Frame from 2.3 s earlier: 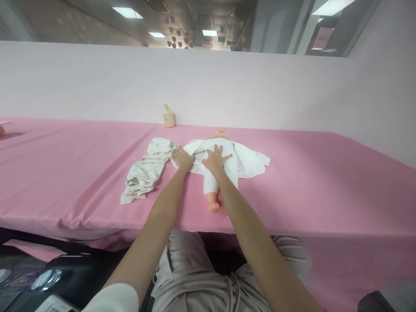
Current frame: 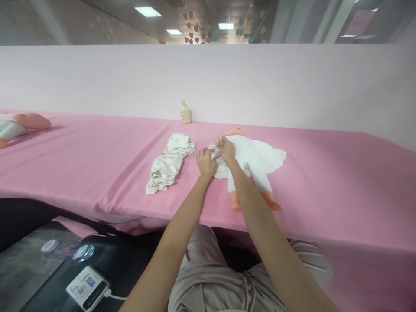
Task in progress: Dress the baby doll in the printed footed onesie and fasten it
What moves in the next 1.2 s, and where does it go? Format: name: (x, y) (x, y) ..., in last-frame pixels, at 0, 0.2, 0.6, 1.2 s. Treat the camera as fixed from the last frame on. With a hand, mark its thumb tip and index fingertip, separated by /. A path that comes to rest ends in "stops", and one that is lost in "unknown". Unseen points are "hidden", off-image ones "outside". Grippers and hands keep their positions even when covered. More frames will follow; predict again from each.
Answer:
left hand: (212, 159)/(214, 151) (222, 159)/(222, 155) (237, 156)/(231, 152) (236, 153)/(232, 150)
right hand: (222, 144)/(220, 140) (222, 147)/(221, 144) (261, 155)/(258, 157) (265, 162)/(262, 156)

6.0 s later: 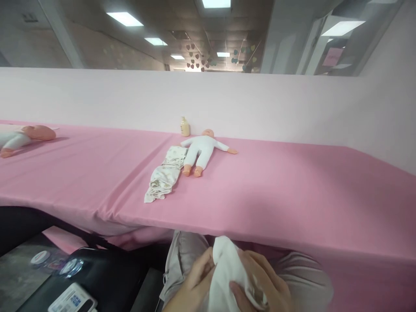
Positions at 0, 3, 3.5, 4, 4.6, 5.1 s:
white printed baby shirt: (228, 277) (213, 288) (220, 281) (218, 281) (228, 268) (215, 271)
left hand: (217, 271)/(225, 258) (190, 277)/(202, 262) (190, 260)/(187, 271) (198, 252)/(204, 248) (216, 220)/(215, 223) (214, 244)/(217, 234)

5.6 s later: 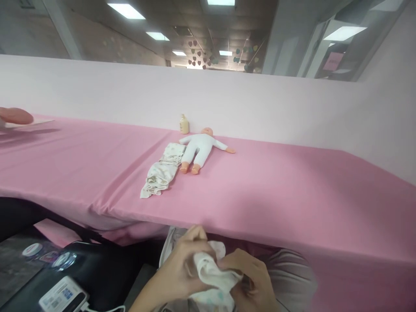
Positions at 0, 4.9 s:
left hand: (219, 277)/(215, 264) (170, 173)/(169, 174)
right hand: (225, 273)/(218, 267) (218, 286)/(191, 306)

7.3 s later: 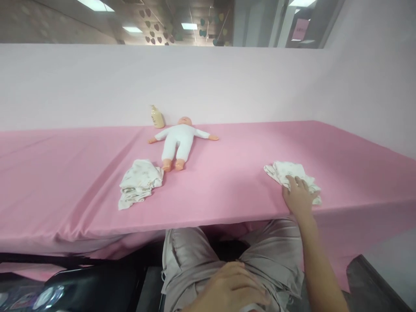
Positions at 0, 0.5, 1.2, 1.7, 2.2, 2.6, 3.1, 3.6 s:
white printed long-sleeved baby garment: (291, 174) (288, 167) (222, 235) (224, 230) (228, 250) (222, 252) (223, 262) (217, 248)
folded printed baby pants: (308, 188) (291, 178) stops
left hand: outside/(277, 308) (253, 303)/(266, 291) (214, 235)/(217, 221) (213, 218)/(208, 201) (219, 214)/(208, 193) (215, 211)/(220, 196) (217, 216)/(223, 218) (163, 209)/(164, 217)
right hand: (286, 185)/(286, 176) (299, 171)/(299, 170) (234, 211)/(236, 220) (231, 184)/(239, 191) (214, 212)/(206, 203) (223, 200)/(219, 198) (221, 213)/(215, 206) (263, 251)/(248, 238)

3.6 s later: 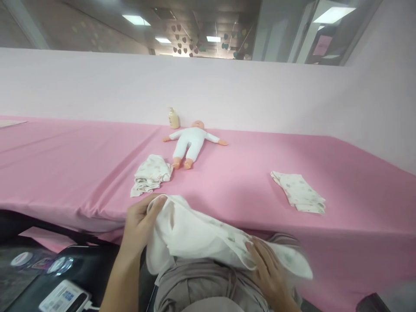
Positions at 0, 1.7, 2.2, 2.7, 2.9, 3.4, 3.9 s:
white printed long-sleeved baby garment: (211, 238) (246, 257) (233, 186) (230, 153) (230, 146) (225, 141) (225, 141)
left hand: (169, 199)/(169, 207) (128, 182)/(128, 185) (206, 160)/(210, 160) (206, 143)/(206, 144) (207, 139)/(208, 141) unknown

